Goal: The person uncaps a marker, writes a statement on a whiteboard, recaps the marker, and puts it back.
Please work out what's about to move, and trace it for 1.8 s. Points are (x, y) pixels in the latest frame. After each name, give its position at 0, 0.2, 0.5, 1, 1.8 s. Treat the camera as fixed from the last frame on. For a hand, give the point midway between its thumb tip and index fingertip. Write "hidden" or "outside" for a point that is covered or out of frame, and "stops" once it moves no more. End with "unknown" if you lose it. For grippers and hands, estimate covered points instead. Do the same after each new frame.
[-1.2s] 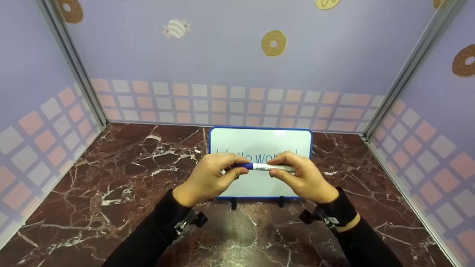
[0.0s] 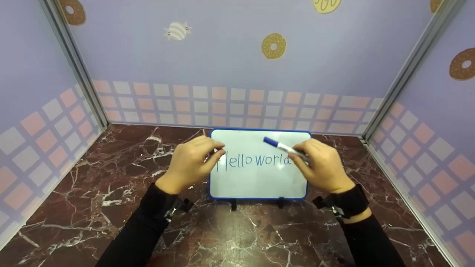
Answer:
white marker with blue cap: (286, 148) (295, 144) (311, 136) (326, 141) (327, 160)
left hand: (222, 147) (218, 144) (207, 137) (184, 130) (175, 143)
right hand: (289, 151) (298, 146) (313, 139) (327, 142) (328, 161)

